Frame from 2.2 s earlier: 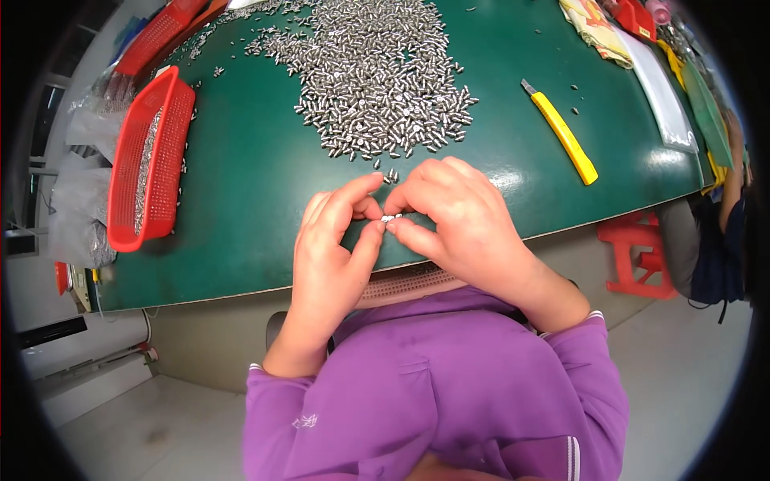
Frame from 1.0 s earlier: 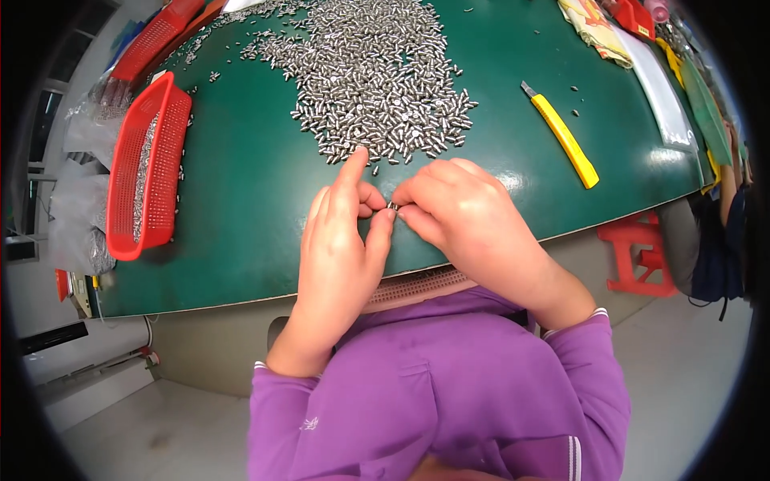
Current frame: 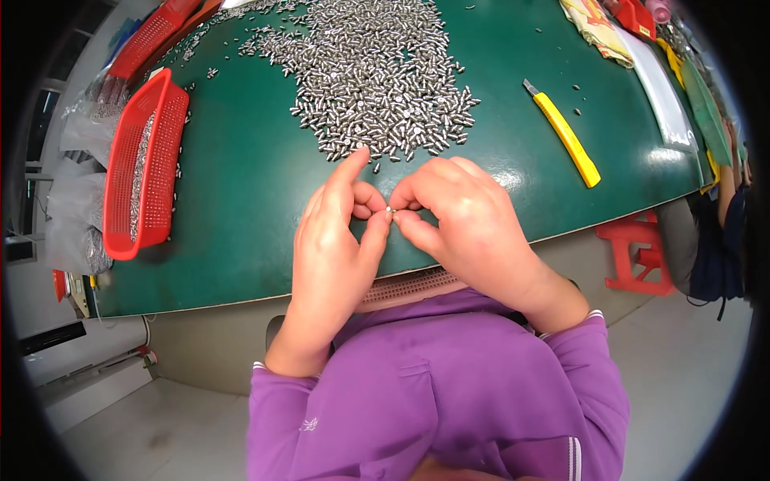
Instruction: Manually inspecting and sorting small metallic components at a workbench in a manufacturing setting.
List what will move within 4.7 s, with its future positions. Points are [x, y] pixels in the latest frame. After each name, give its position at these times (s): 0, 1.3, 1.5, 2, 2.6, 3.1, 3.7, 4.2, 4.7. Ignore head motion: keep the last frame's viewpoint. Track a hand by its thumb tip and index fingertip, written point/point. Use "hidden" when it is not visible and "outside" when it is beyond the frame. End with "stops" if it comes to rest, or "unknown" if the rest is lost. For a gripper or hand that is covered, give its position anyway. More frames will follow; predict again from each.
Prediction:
pink plastic basket: [407, 289] [407, 289] [407, 289] [407, 289] [429, 256] [586, 255] [680, 104] [97, 62] [33, 173]
left hand: [377, 211]/[365, 149] [370, 217]/[364, 156] [366, 217]/[357, 155] [352, 208]/[336, 149] [360, 191]/[348, 139] [381, 170]/[366, 123] [394, 178]/[357, 126] [409, 179]/[368, 130] [402, 175]/[362, 127]
right hand: [404, 216]/[409, 205] [405, 222]/[411, 201] [399, 228]/[402, 201] [461, 292]/[445, 281] [489, 223]/[497, 210] [639, 282]/[632, 272] unknown

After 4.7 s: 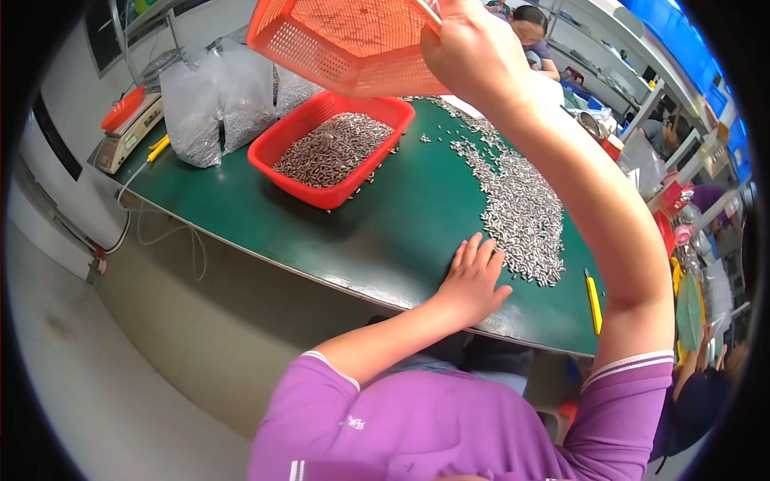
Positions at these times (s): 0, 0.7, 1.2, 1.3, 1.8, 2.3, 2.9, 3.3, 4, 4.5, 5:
pink plastic basket: [355, 38] [646, 377] [556, 414] [545, 409] [528, 376] [466, 351] [491, 362] stops
left hand: [504, 290]/[498, 250] [493, 275]/[490, 237] [490, 273]/[488, 234] [488, 273]/[484, 234] [484, 263]/[484, 222] [479, 258]/[478, 219] [482, 280]/[485, 245] [495, 299]/[514, 264] [497, 308]/[525, 266] [492, 303]/[518, 262] [493, 306]/[524, 268]
right hand: [438, 13]/outside [657, 415]/[653, 399] [591, 435]/[586, 423] [587, 419]/[580, 408] [575, 388]/[568, 378] [531, 353]/[526, 349] [545, 314]/[553, 295] [522, 301]/[524, 283] [519, 310]/[525, 300] [515, 311]/[522, 299] [517, 317]/[525, 305]

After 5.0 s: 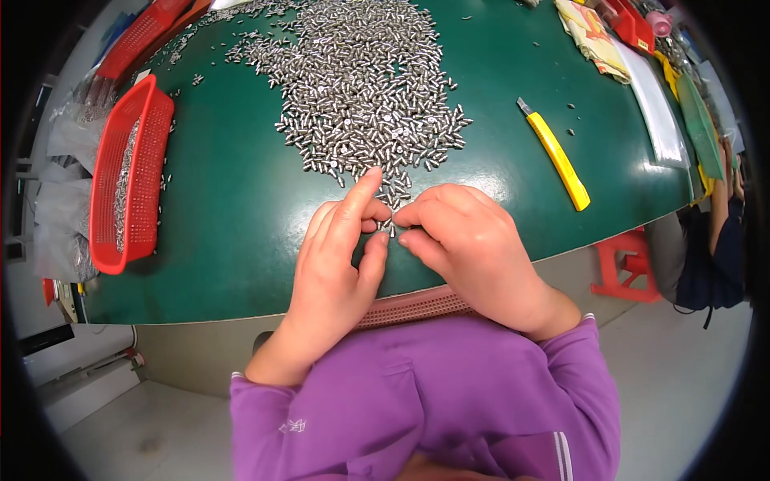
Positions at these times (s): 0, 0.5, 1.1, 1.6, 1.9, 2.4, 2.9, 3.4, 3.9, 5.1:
left hand: [373, 236]/[378, 167] [372, 231]/[372, 164] [371, 242]/[348, 168] [368, 238]/[353, 160] [370, 241]/[360, 161] [372, 237]/[362, 170] [368, 241]/[362, 182] [357, 241]/[353, 176] [347, 235]/[329, 164] [371, 229]/[372, 166]
right hand: [414, 241]/[412, 224] [410, 235]/[407, 222] [407, 240]/[401, 220] [407, 235]/[400, 212] [406, 238]/[400, 218] [400, 239]/[403, 228] [397, 243]/[403, 228] [398, 244]/[397, 219] [407, 295]/[406, 283] [410, 226]/[411, 213]

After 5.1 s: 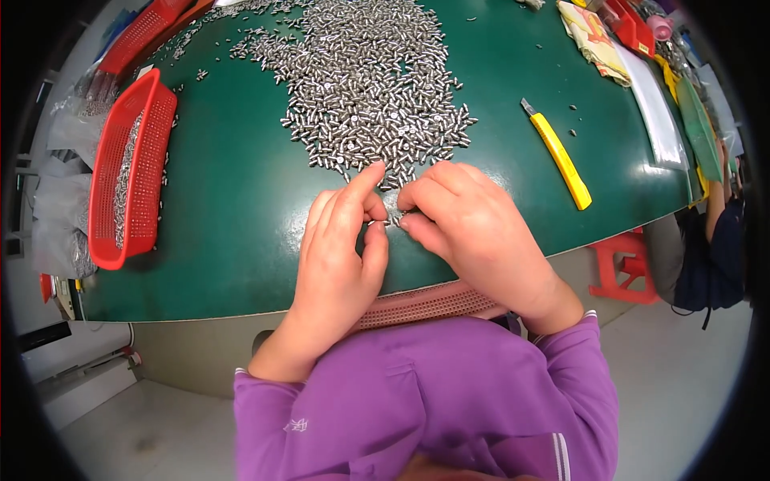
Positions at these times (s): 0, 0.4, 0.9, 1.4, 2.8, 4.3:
few small metal pins: [391, 221] [390, 224] [397, 223] [399, 226] [395, 229] [401, 233]
left hand: [375, 226]/[379, 163] [384, 232]/[389, 168] [379, 226]/[395, 173] [377, 227]/[387, 172] [379, 231]/[386, 175] [358, 236]/[378, 169]
right hand: [415, 224]/[417, 209] [410, 232]/[416, 214] [405, 235]/[420, 216] [419, 242]/[422, 224] [407, 236]/[411, 221] [421, 236]/[422, 223]

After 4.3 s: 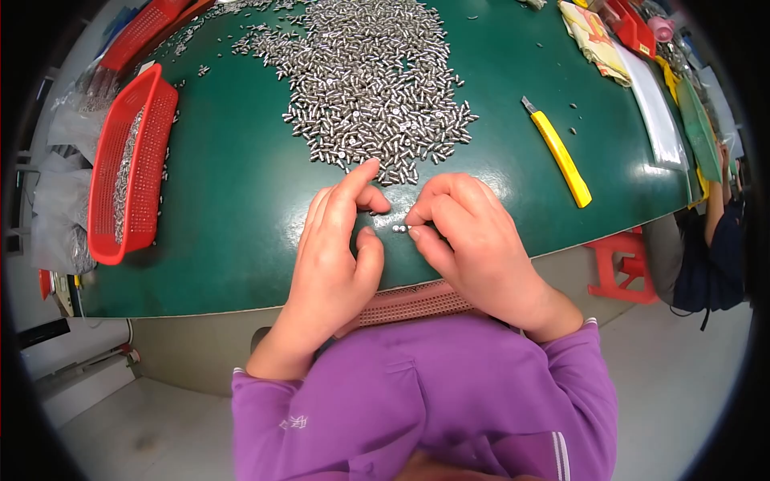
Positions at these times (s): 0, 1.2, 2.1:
few small metal pins: hidden [397, 198] [396, 214]
left hand: [358, 231]/[379, 164] [377, 215]/[388, 151] [378, 216]/[389, 160]
right hand: [421, 232]/[422, 218] [423, 200]/[419, 184] [414, 216]/[412, 200]

